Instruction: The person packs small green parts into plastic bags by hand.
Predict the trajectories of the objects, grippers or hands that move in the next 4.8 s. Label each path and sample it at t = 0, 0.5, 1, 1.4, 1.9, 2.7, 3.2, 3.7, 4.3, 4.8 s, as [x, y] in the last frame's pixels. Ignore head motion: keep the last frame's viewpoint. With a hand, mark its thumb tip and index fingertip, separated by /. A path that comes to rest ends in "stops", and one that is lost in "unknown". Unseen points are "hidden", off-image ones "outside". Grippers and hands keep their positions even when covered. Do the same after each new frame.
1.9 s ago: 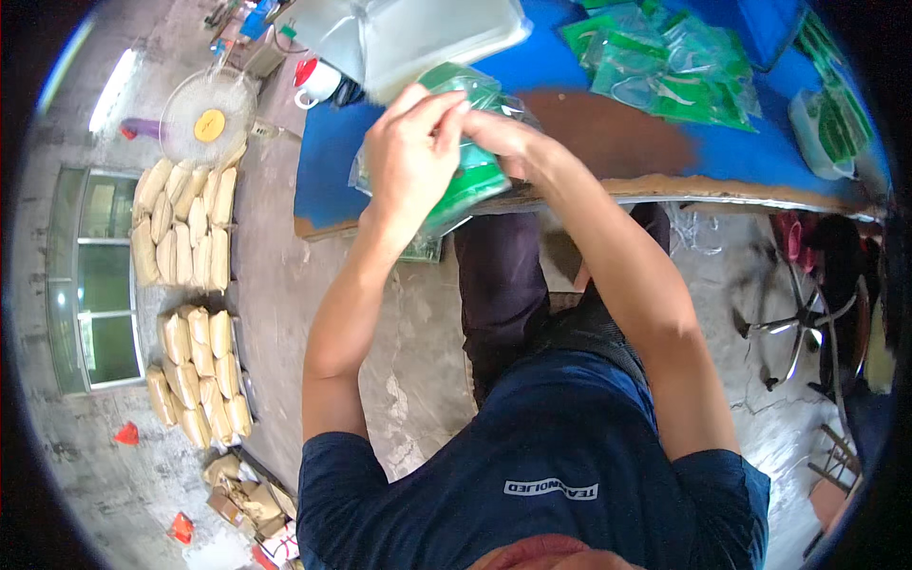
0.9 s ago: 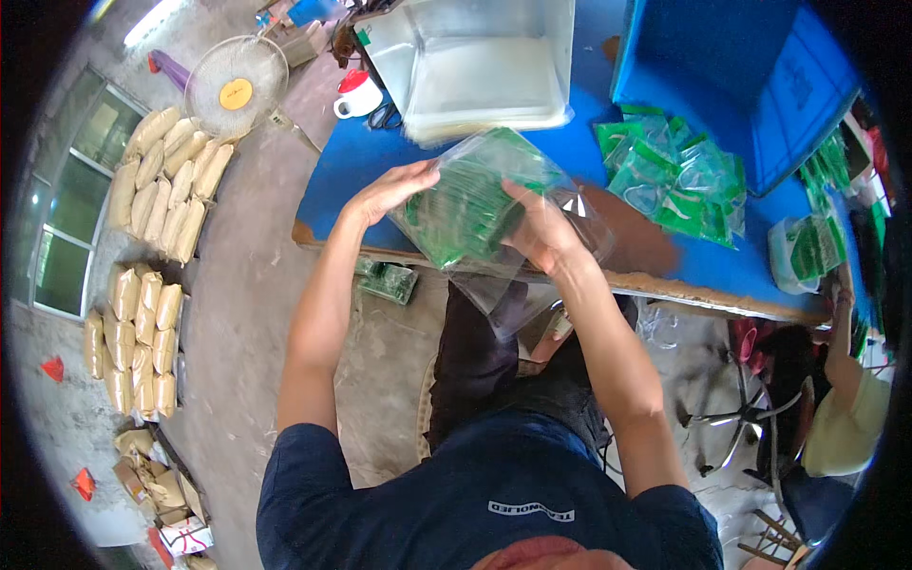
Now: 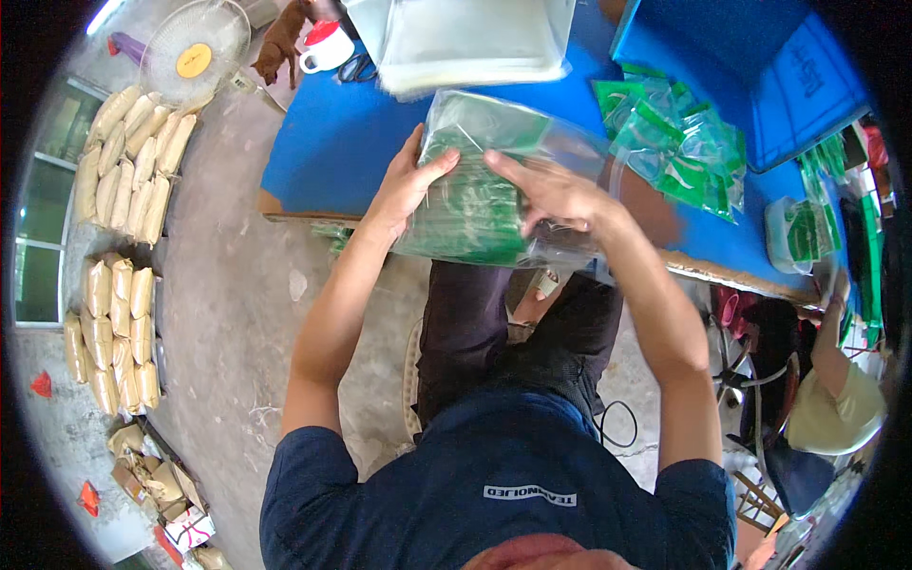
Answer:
clear plastic bag filled with green packets: [482, 185] [496, 187] [505, 186] [517, 183] [505, 186] [517, 181] [509, 175] [423, 156] [404, 142] [404, 142]
stack of green packets: [804, 232] [804, 232] [804, 232] [804, 232] [804, 232] [804, 232] [808, 230] [824, 211] [579, 175] [581, 166]
left hand: [461, 150]/[438, 127] [480, 170]/[440, 116] [473, 185]/[470, 123] [476, 182]/[465, 102] [430, 210]/[425, 118] [438, 195]/[492, 108] [504, 202]/[511, 132] [401, 168]/[424, 108] [556, 209]/[544, 125] [560, 210]/[546, 134]
right hand: [485, 163]/[501, 172] [544, 135]/[552, 151] [548, 118]/[556, 133] [545, 162]/[548, 168] [512, 229]/[515, 226] [483, 242]/[479, 227] [800, 236]/[832, 272] [836, 218]/[841, 221] [555, 222]/[594, 146] [565, 220]/[596, 157]

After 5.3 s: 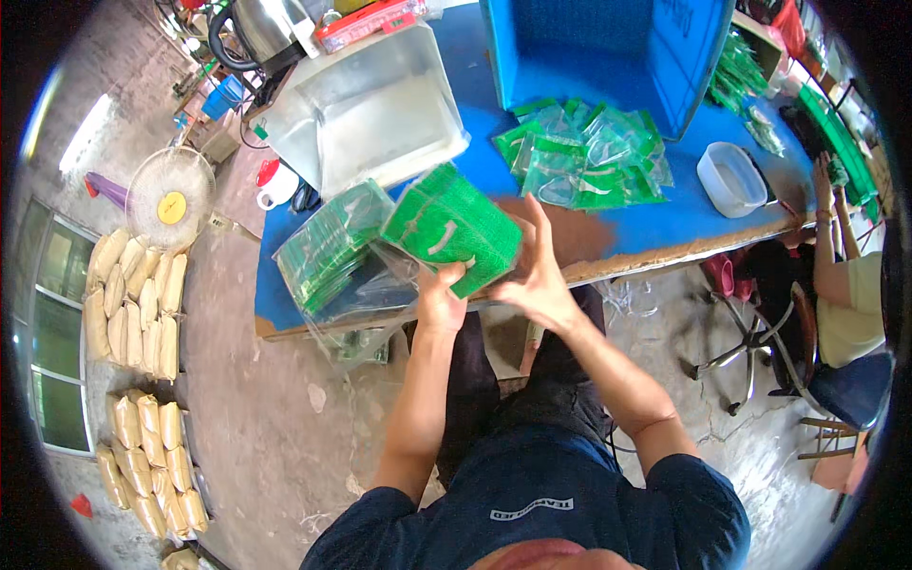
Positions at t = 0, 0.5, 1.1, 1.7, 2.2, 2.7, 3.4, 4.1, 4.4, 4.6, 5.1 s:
clear plastic bag filled with green packets: [342, 256] [342, 256] [342, 256] [347, 256] [354, 240] [365, 246] [381, 263] [401, 260] [397, 262] [403, 258] [407, 254]
stack of green packets: [452, 228] [453, 269] [525, 272] [490, 288] [421, 328] [428, 275] [401, 240] [385, 251] [380, 253] [385, 245] [384, 245]
left hand: [466, 265]/[452, 222] [401, 267]/[413, 243] [363, 322]/[356, 282] [323, 332]/[318, 299] [357, 266]/[354, 256] [387, 255]/[386, 247] [449, 251]/[447, 250] [341, 222]/[358, 212] [328, 221]/[354, 211] [330, 223]/[358, 215] [349, 228]/[357, 216]
right hand: [485, 289]/[531, 195] [485, 290]/[535, 217] [572, 263]/[559, 251] [536, 270]/[529, 251] [432, 292]/[422, 295] [423, 243]/[424, 246] [439, 222]/[431, 228] [421, 221]/[433, 209] [406, 222]/[428, 215] [436, 222]/[448, 224] [428, 253]/[433, 235]

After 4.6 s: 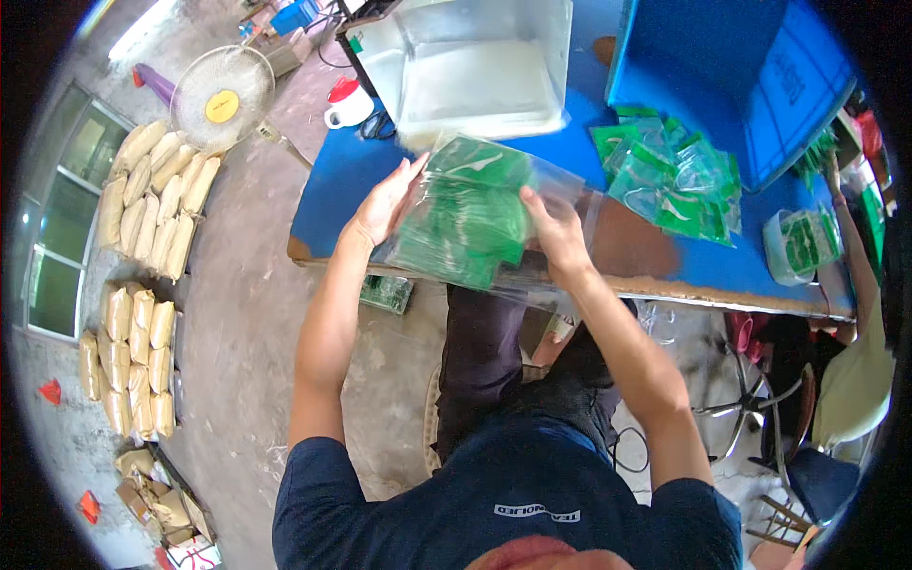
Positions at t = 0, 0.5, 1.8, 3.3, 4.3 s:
clear plastic bag filled with green packets: [470, 214] [478, 212] [493, 229] [510, 202] [509, 223]
stack of green packets: [477, 197] [478, 195] [501, 191] hidden hidden
left hand: [404, 157]/[433, 156] [424, 168]/[431, 157] [451, 248]/[416, 185] [517, 223]/[529, 194] [433, 188]/[373, 181]
right hand: [522, 189]/[526, 194] [509, 218]/[511, 201] [541, 239]/[539, 231] [463, 286]/[489, 240] [467, 340]/[469, 332]

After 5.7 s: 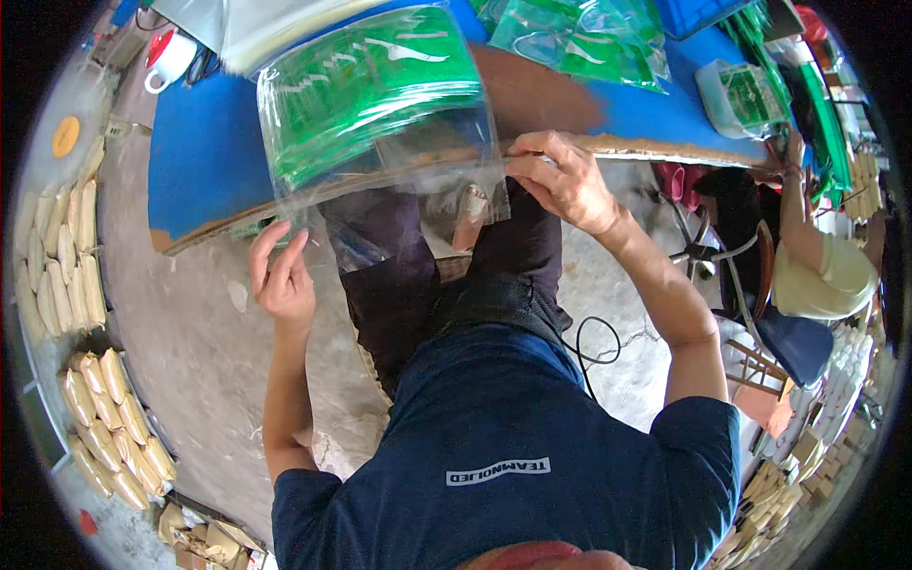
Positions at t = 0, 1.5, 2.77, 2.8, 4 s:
clear plastic bag filled with green packets: [378, 107] [309, 22] [335, 160] [338, 162] [353, 192]
left hand: [296, 243]/[301, 230] [96, 80]/[122, 54] [203, 222]/[223, 232] [207, 219]/[228, 232] [323, 211]/[255, 234]
right hand: [521, 178]/[515, 167] outside [467, 107]/[472, 132] [465, 111]/[471, 138] [369, 142]/[435, 45]

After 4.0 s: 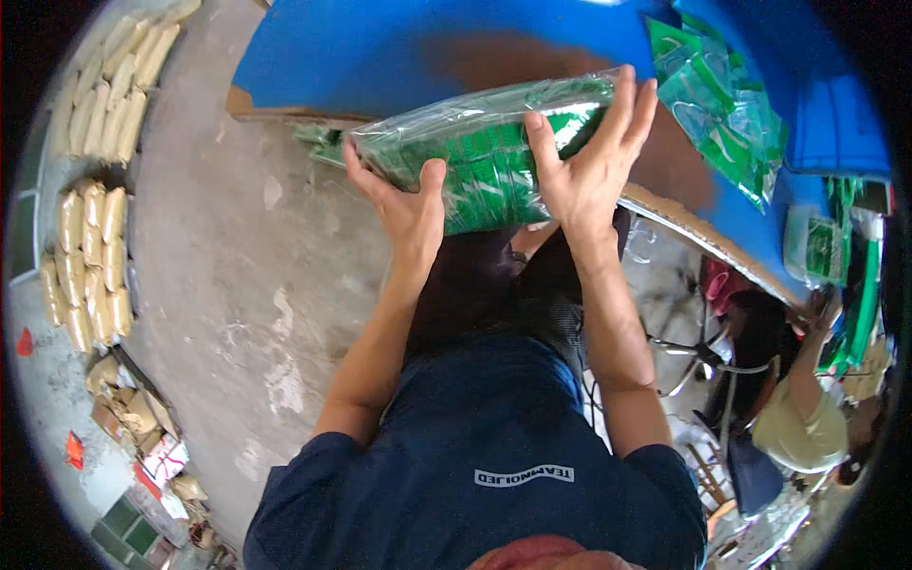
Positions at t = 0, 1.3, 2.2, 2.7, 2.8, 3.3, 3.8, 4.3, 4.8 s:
clear plastic bag filled with green packets: [484, 154] [290, 231] hidden hidden hidden hidden hidden hidden hidden
stack of green packets: [822, 247] [822, 247] [808, 242] [746, 131] [647, 114] [542, 71] [539, 78] [563, 150] [645, 130]
left hand: [440, 155]/[349, 141] [312, 230]/[344, 222] [281, 182]/[288, 178] [626, 177]/outside [641, 164]/[619, 24] [536, 121]/[548, 57] [546, 124]/[551, 82] [520, 131]/[579, 117] outside
right hand: [525, 117]/[634, 73] [545, 244]/[555, 219] [813, 247]/[811, 259] [761, 146]/[769, 146] [677, 121]/[676, 97] [550, 137]/[597, 58] [543, 152]/[589, 83] [594, 98]/[552, 101] [687, 133]/[661, 117]

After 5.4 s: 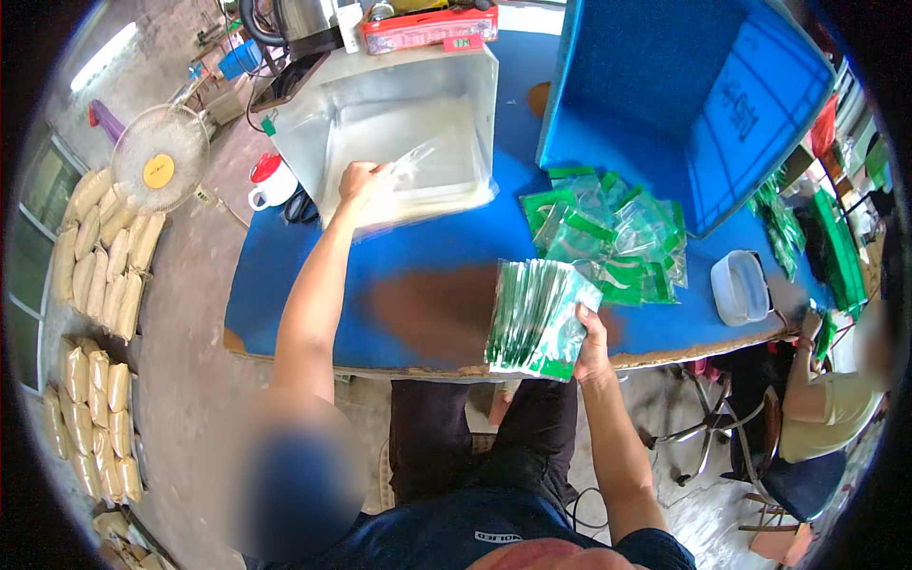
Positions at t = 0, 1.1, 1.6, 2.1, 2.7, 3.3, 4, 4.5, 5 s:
stack of green packets: [542, 319] [542, 348] [504, 308] [453, 302] [458, 360] [456, 362] [436, 321] [418, 338] [415, 306]
clear plastic bag: [406, 171] [421, 281] [485, 317] [466, 328] [471, 357] [478, 366] [461, 336] [452, 364] [440, 337]
left hand: [392, 166]/[382, 178] [439, 272]/[438, 274] [538, 385]/[532, 382] [531, 374]/[523, 375] [571, 317]/[593, 313] [388, 341]/[402, 316] [396, 337]/[404, 325] [367, 351]/[375, 341] [333, 329]/[313, 315]
right hand: [578, 307]/[555, 293] [553, 337]/[549, 312] [514, 291]/[502, 275] [466, 319]/[457, 291] [449, 322]/[460, 281] [461, 330]/[448, 325] [514, 301]/[446, 298] [487, 325]/[451, 340] [468, 297]/[443, 317]

